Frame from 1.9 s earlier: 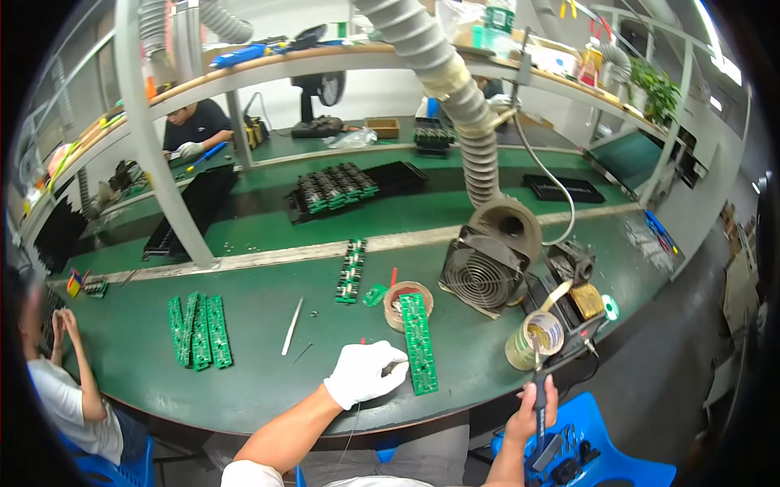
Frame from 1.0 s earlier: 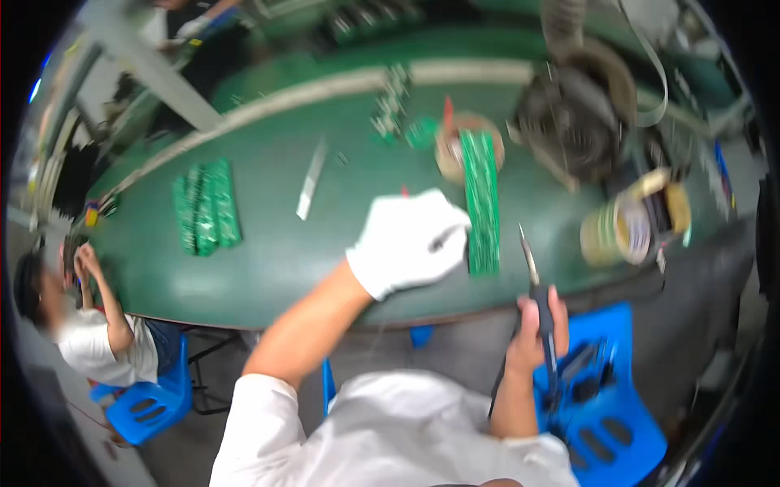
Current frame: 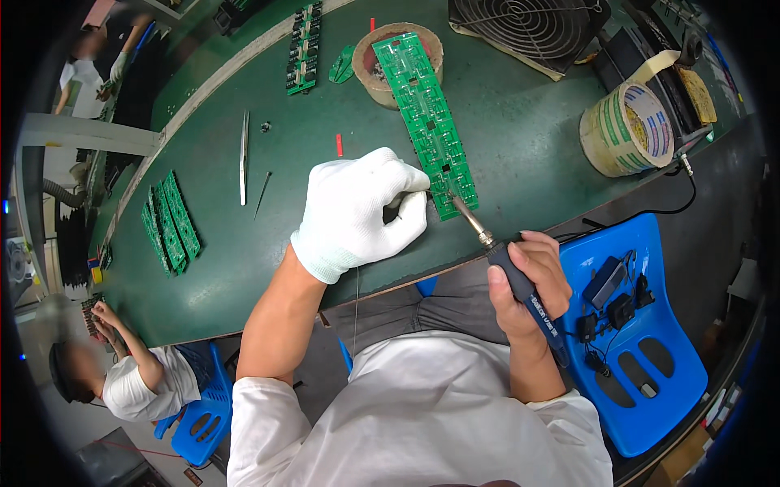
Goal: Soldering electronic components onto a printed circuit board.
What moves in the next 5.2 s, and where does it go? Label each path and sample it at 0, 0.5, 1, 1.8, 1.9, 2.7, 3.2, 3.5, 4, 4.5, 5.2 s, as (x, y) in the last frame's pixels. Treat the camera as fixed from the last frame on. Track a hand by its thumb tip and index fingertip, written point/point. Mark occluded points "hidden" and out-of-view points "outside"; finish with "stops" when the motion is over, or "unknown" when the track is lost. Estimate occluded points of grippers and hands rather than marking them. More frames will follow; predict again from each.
soldering iron with dark blue handle: (507, 264) (505, 263) (664, 235) (518, 266) (516, 267) (513, 268) (548, 269) (682, 251) (640, 228) (527, 233) (594, 231)
left hand: (405, 196)/(415, 190) (402, 192)/(412, 185) (401, 177)/(413, 167) (418, 202)/(431, 196) (418, 202)/(431, 196) (419, 201)/(431, 195) (414, 192)/(427, 183) (405, 175)/(413, 163) (407, 170)/(414, 156) (410, 174)/(419, 159) (406, 168)/(410, 150)
right hand: (493, 269)/(506, 253) (490, 267)/(505, 253) (664, 268)/(686, 258) (504, 269)/(520, 249) (502, 272)/(517, 250) (500, 273)/(515, 251) (533, 274)/(553, 252) (667, 248)/(688, 232) (637, 246)/(659, 230) (504, 241)/(523, 211) (576, 228)/(600, 207)

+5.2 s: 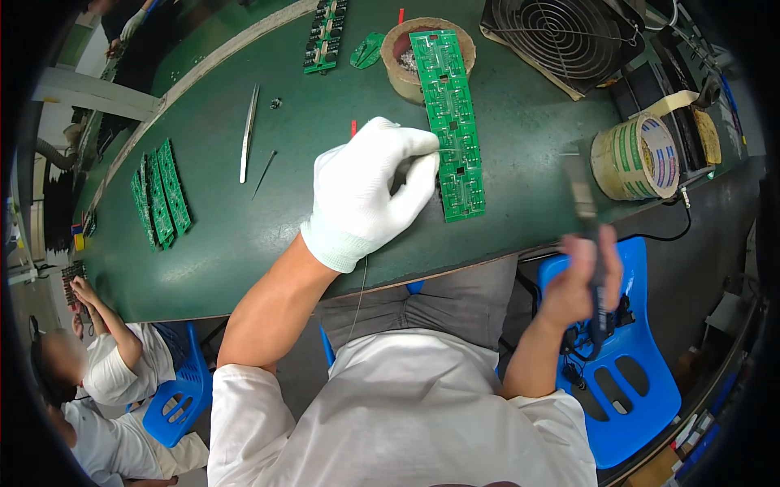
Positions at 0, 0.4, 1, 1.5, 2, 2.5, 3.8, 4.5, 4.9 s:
soldering iron with dark blue handle: (592, 250) (668, 275) (577, 201) (549, 206) (551, 204) (553, 207) stops
thin solder wire: (364, 270) (360, 267) (361, 260) (360, 253) (359, 252) (356, 252) (353, 251) (353, 251) (353, 244)
left hand: (421, 165)/(429, 148) (408, 152)/(415, 126) (402, 149)/(407, 125) (401, 145)/(405, 124) (390, 144)/(396, 124) (385, 142)/(391, 124) (389, 149)/(392, 135) (390, 148)/(394, 134) unknown
right hand: (576, 245)/(601, 228) (663, 275)/(684, 265) (559, 205)/(584, 178) (531, 210)/(551, 185) (536, 212)/(555, 188) (538, 213)/(555, 187) (546, 224)/(561, 192) (550, 221)/(563, 191) (551, 217)/(565, 187)

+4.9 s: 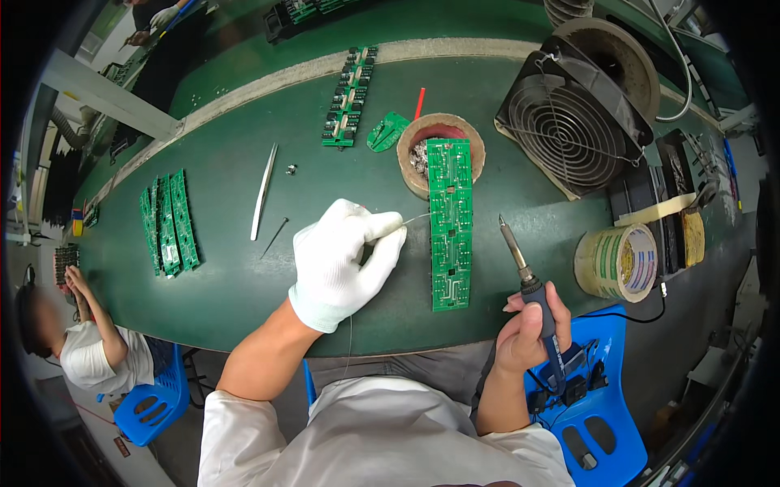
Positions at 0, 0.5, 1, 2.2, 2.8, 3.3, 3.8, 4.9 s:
soldering iron with dark blue handle: (536, 302) (537, 297) (540, 288) (551, 290) (508, 270) (517, 267) stops
thin solder wire: (352, 323) (353, 315) (340, 325) (302, 224) (293, 353) (338, 267) (337, 258) (337, 257)
long green circuit board: (451, 224) (451, 224) (441, 226) (169, 219) stops
long green circuit board: (350, 96) (350, 96) (350, 96) (315, 89) (402, 295) stops
right hand: (529, 309)/(546, 282) (529, 305)/(549, 280) (535, 294)/(553, 272) (550, 296)/(566, 273) (476, 286)/(515, 249) (482, 284)/(523, 246) (485, 283)/(527, 247) (490, 281)/(528, 243)

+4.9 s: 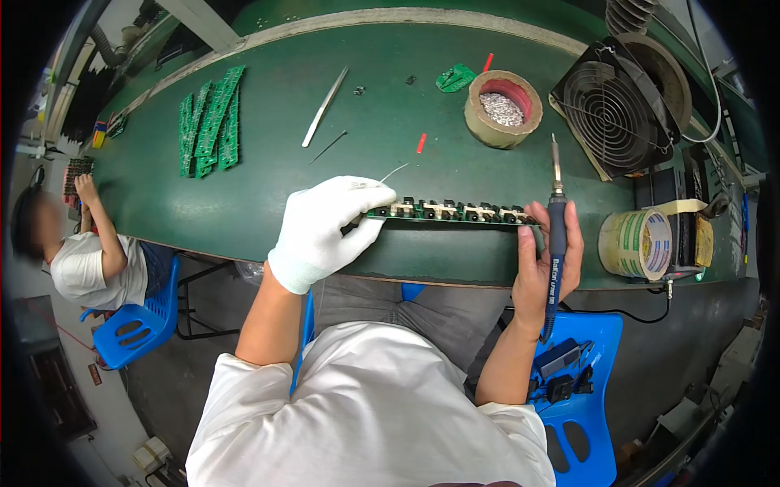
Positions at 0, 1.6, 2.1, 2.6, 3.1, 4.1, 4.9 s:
soldering iron with dark blue handle: (557, 219) hidden (541, 225) (575, 228) (564, 218) (551, 227) (539, 209)
thin solder wire: (392, 172) (391, 168) (402, 170) (405, 159) (362, 161) (364, 148) (354, 148)
long green circuit board: (448, 213) (446, 210) (445, 217) (507, 234) (434, 213) (431, 204) (422, 202)
left hand: (364, 217)/(385, 195) (372, 215)/(387, 191) (380, 226)/(396, 203) (417, 237)/(413, 191) (360, 227)/(363, 199) (368, 201)/(368, 170) (363, 208)/(360, 175)

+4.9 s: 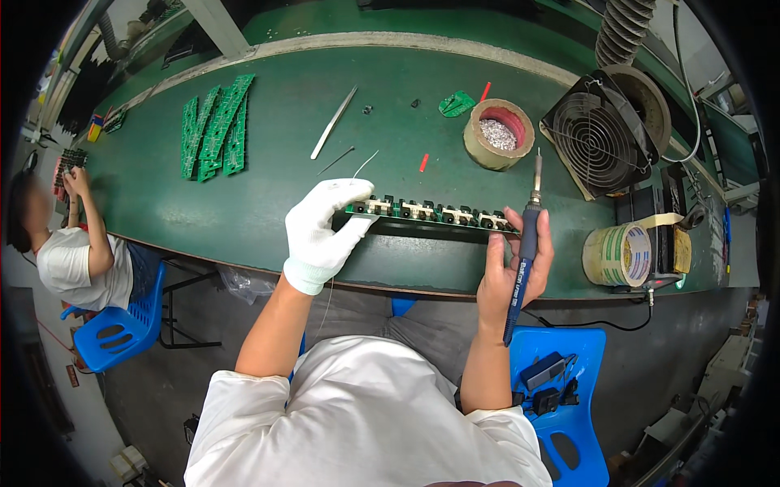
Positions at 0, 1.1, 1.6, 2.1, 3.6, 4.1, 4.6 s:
soldering iron with dark blue handle: (530, 225) (531, 222) (540, 227) (559, 250) (541, 245) (533, 266) (523, 254)
thin solder wire: (364, 163) (375, 168) (378, 167) (377, 164) (363, 156) (407, 192) (411, 214)
long green circuit board: (429, 214) (439, 214) (444, 215) (444, 220) (434, 219) (497, 194) (501, 191)
left hand: (368, 220)/(369, 189) (374, 227)/(375, 199) (375, 223)/(378, 194) (372, 221)/(377, 188) (365, 214)/(367, 184) (473, 138)/(472, 119) (486, 142)/(491, 118)
right hand: (497, 238)/(540, 209) (499, 235)/(539, 205) (506, 241)/(549, 212) (511, 260)/(571, 240) (497, 253)/(554, 233) (493, 271)/(548, 251) (485, 263)/(531, 237)

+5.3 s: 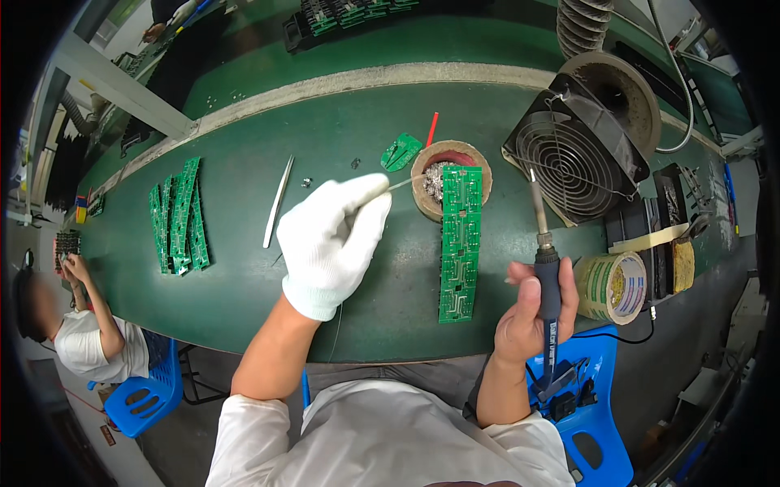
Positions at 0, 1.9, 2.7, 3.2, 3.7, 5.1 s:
soldering iron with dark blue handle: (547, 275) (505, 268) (621, 365) (512, 311) (497, 301) (500, 330)
thin solder wire: (340, 317) (353, 321) (353, 328) (359, 329) stops
left hand: (373, 203)/(379, 176) (407, 217)/(420, 194) (395, 225)/(406, 209) (406, 246)/(420, 234) (407, 243)/(421, 234) (412, 262)/(424, 261)
right hand: (518, 287)/(558, 255) (486, 273)/(506, 250) (610, 351)/(630, 346) (500, 316)/(530, 298) (477, 307)/(503, 288) (485, 330)/(506, 321)

